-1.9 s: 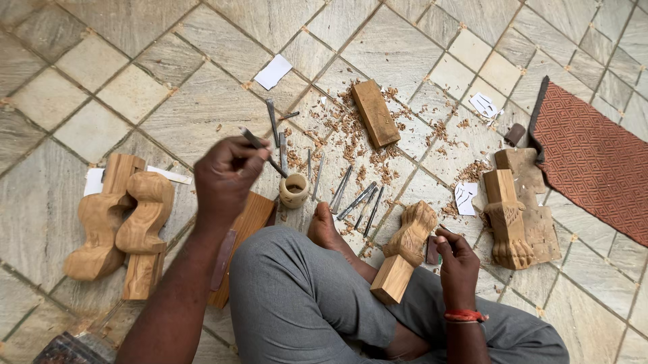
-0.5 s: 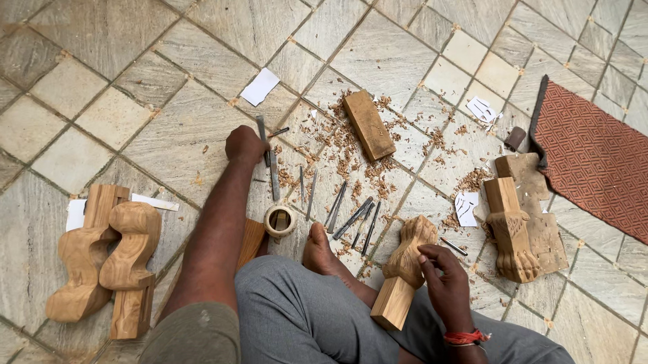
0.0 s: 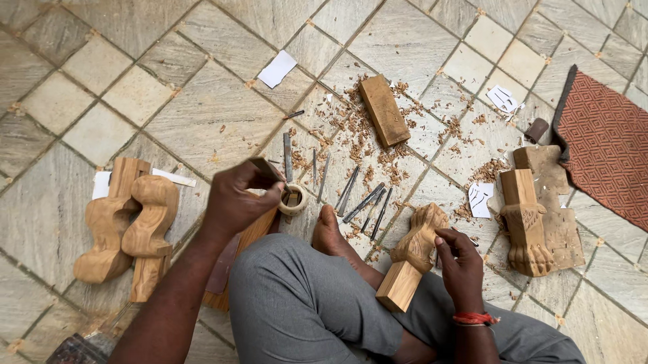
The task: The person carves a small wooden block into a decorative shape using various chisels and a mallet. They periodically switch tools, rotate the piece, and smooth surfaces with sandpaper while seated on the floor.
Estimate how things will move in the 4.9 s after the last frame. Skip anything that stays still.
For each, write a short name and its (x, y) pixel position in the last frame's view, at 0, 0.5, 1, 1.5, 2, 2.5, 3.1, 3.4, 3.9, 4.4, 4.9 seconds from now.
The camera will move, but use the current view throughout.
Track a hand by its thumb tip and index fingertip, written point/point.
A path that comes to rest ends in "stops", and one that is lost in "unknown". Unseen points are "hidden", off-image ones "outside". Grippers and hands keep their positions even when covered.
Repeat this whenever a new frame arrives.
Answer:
wide flat steel chisel: (288, 157) (288, 157) (282, 161) (265, 167) hidden hidden hidden hidden hidden hidden hidden
beige plastic tube holder: (293, 199) (293, 199) (289, 196) (298, 197) (300, 201) (256, 166) (220, 161) (220, 174) (219, 148) stops
white paper stencil with curved slits: (480, 199) (480, 199) (480, 199) (480, 199) (480, 199) (480, 199) (494, 150) (480, 122) (466, 125) (437, 145) (277, 213)
small white paper stencil with slits: (502, 99) (502, 99) (502, 99) (502, 99) (502, 99) (502, 99) (502, 99) (492, 112) (474, 118) (437, 138) (264, 212)
flat brown wooden board: (243, 248) (243, 248) (243, 248) (243, 248) (243, 248) (243, 248) (243, 248) (243, 248) (243, 248) (217, 236) (213, 244)
maroon sandpaper sheet: (224, 263) (224, 263) (224, 263) (224, 263) (224, 263) (224, 263) hidden hidden hidden (199, 263) (198, 256)
left hand: (280, 185)/(276, 181) (268, 154)/(267, 158) (289, 170)/(274, 167) (282, 169)/(272, 166) (299, 215)/(286, 166) (262, 176)/(236, 159) (224, 174)/(214, 174) (221, 184)/(215, 180) (231, 211)/(235, 203) (245, 246)/(200, 217) (241, 251)/(182, 221)
right hand: (438, 239)/(438, 232) (379, 232)/(377, 224) (278, 215)/(292, 181) (296, 218)/(314, 179) (442, 254)/(447, 240) (466, 259)/(478, 249) (492, 160)/(494, 166) (492, 128)/(494, 132) (469, 134)/(477, 118) (438, 146)/(449, 138) (277, 212)/(279, 202)

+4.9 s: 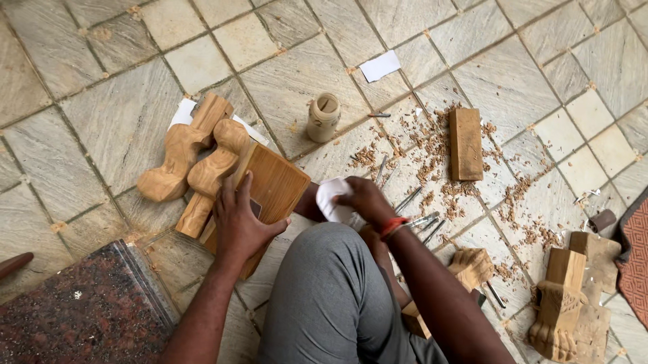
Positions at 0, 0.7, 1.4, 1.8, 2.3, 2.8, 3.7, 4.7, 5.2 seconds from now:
white paper stencil with curved slits: (333, 199) (306, 212) stops
maroon sandpaper sheet: (251, 210) (219, 239) (206, 249) stops
small folded sandpaper piece: (477, 298) (477, 298) (439, 286) (463, 322) (449, 317) (463, 320) (463, 300) hidden hidden
carved wooden lion-paw leg: (454, 283) (454, 283) (435, 289) (452, 315) (437, 305) (449, 299) (440, 295) (439, 295) (437, 290)
left hand: (287, 221)/(245, 169) (295, 218)/(270, 187) (417, 340)/(398, 291) (415, 341)/(418, 297) (406, 315)/(415, 279) (425, 330)/(424, 289) (424, 332)/(420, 274) (426, 336)/(420, 276) (426, 329)/(420, 275)
right hand: (333, 198)/(334, 188) (515, 299)/(512, 290) (437, 296)/(447, 296) (467, 332)/(473, 322) (454, 321)/(457, 312) (463, 313)/(468, 311) (456, 296)/(459, 297) (453, 303)/(456, 302) (454, 286)/(457, 288)

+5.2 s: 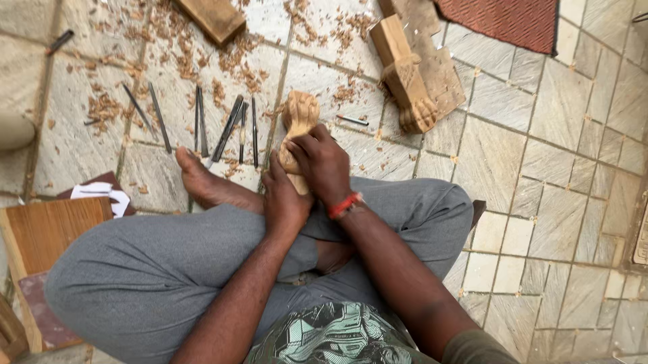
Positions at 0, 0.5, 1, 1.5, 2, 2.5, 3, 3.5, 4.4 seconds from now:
small folded sandpaper piece: hidden hidden (311, 151) (313, 148) (314, 151) (316, 153) (317, 156) (316, 140) (391, 130)
left hand: (312, 191)/(271, 152) (312, 189)/(269, 153) (312, 197)/(270, 152) (311, 199)/(271, 155) (313, 201)/(271, 157) (311, 200)/(272, 156) (313, 200)/(273, 155) (311, 205)/(272, 160) (299, 185)/(281, 146)
right hand: (289, 146)/(295, 144) (287, 146)/(292, 144) (300, 152)/(303, 146) (301, 150)/(308, 145) (286, 137)/(292, 135) (293, 138)/(300, 137) (306, 158)/(312, 154) (304, 139)/(310, 137) (410, 119)/(396, 111)

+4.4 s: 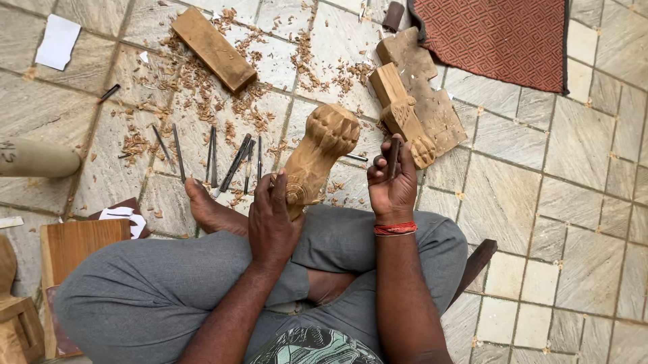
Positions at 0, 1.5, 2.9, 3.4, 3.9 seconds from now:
small folded sandpaper piece: (393, 158) (318, 181) (310, 168) (310, 184) (302, 178)
carved wooden lion-paw leg: (307, 174) (297, 188) (292, 187) (293, 187) (295, 181)
left hand: (302, 209)/(281, 172) (313, 220)/(272, 184) (308, 219)/(268, 183) (309, 216)/(270, 182) (310, 210)/(268, 180)
right hand: (411, 148)/(397, 139) (308, 187)/(309, 180) (298, 166)/(313, 168) (300, 187)/(312, 181) (292, 183)/(303, 179)

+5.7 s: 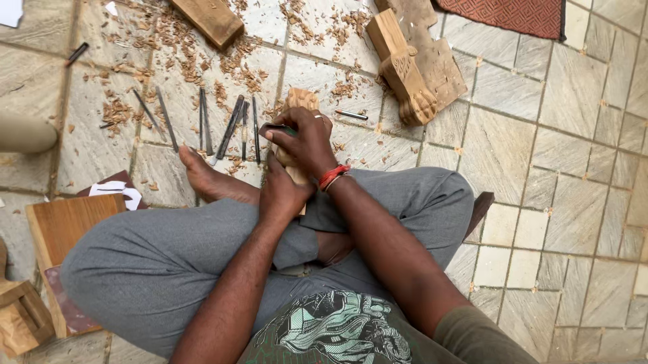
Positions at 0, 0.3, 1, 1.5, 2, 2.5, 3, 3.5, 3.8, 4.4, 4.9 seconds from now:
small folded sandpaper piece: (277, 130) (319, 139) (287, 168) (287, 147) (292, 145) (290, 147) (294, 135) (295, 153) (291, 163) (293, 152) (310, 158)
carved wooden lion-paw leg: (294, 154) (283, 166) (259, 173) (275, 178) (276, 171) (259, 152) (265, 150) (263, 156) (263, 157) (266, 152) (297, 162)
left hand: (316, 182)/(270, 151) (282, 209)/(255, 181) (255, 172)/(247, 162) (269, 179)/(263, 167) (248, 161)/(249, 155) (207, 101)/(225, 121) (203, 99)/(221, 119) (203, 117)/(220, 133) (203, 116)/(220, 133) (205, 100)/(230, 121) (283, 165)/(286, 152)
right hand: (270, 136)/(279, 126) (324, 135)/(322, 130) (282, 169)/(288, 163) (278, 148)/(283, 144) (282, 142)/(284, 140) (281, 143)/(284, 143) (285, 129)/(288, 135) (287, 152)/(291, 157) (285, 162)/(289, 160) (283, 147)/(293, 147) (305, 163)/(313, 163)

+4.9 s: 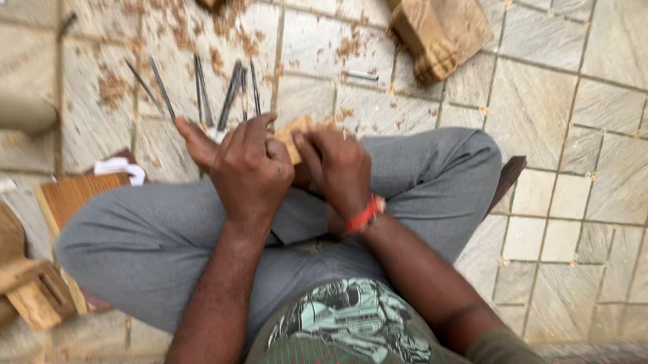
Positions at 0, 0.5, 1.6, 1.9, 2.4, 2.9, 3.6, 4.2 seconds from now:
small folded sandpaper piece: (302, 136) hidden (300, 120) (301, 126) (302, 134) (299, 152) (299, 151) (318, 173)
carved wooden lion-paw leg: (288, 142) (289, 149) (290, 151) (281, 157) (291, 160) (287, 154) (306, 177) (305, 171)
left hand: (271, 146)/(274, 132) (265, 145)/(270, 142) (258, 147)/(264, 143) (252, 147)/(257, 145) (260, 140)/(265, 135) (255, 145)/(261, 144) (319, 220)/(279, 178) (326, 218)/(276, 168)
right hand: (297, 142)/(307, 141) (296, 146)/(305, 147) (294, 119)/(297, 126) (285, 138)/(294, 141) (293, 131)/(298, 140) (293, 152)/(300, 153) (291, 153)/(295, 145) (308, 174)/(314, 165)

